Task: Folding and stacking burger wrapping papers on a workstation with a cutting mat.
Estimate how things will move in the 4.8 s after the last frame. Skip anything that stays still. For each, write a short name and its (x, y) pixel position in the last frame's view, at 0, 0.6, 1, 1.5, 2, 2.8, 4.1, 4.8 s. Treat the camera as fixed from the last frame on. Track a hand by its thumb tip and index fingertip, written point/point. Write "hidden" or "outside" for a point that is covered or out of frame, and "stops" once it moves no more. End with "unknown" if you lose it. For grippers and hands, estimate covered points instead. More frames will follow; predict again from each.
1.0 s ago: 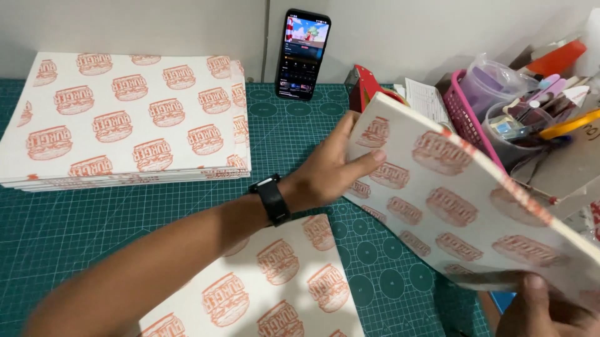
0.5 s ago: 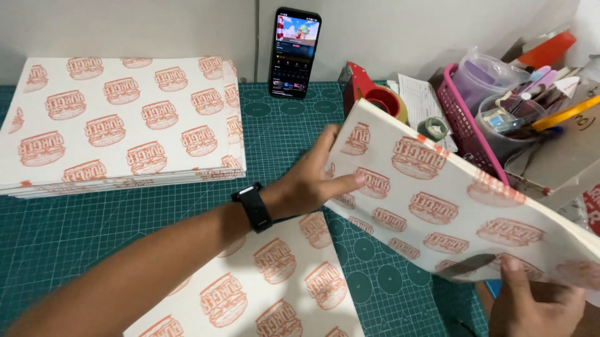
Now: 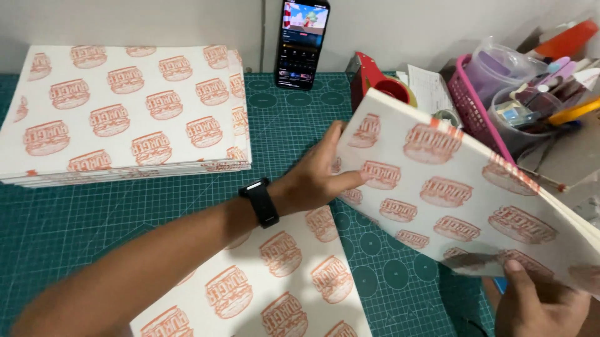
sheaf of burger-print wrapping papers: (455, 195) (450, 191) (453, 199) (429, 242) (452, 188) (165, 96) (138, 101) (146, 104)
left hand: (366, 175)/(365, 143) (363, 168)/(366, 145) (362, 167)/(366, 143) (359, 176)/(355, 161) (352, 142)/(358, 136) (25, 89)/(38, 81) (24, 107)/(13, 97) (40, 188)/outside
right hand: (509, 254)/(545, 235) (500, 254)/(521, 240) (505, 255)/(525, 241) (517, 275)/(525, 259) (528, 218)/(527, 208) (277, 97)/(269, 77) (222, 93)/(221, 86) (223, 97)/(223, 88)

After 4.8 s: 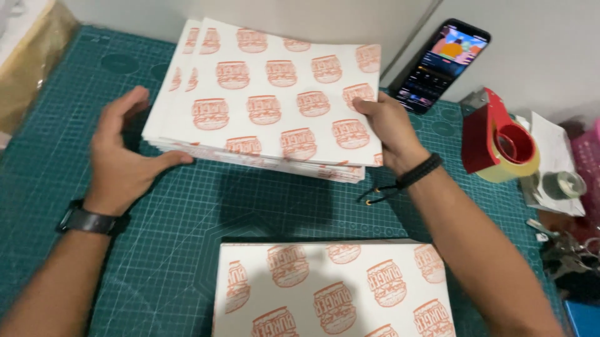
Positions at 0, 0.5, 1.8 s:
left hand: (187, 157)/(139, 92) (186, 153)/(139, 93) (183, 147)/(163, 110)

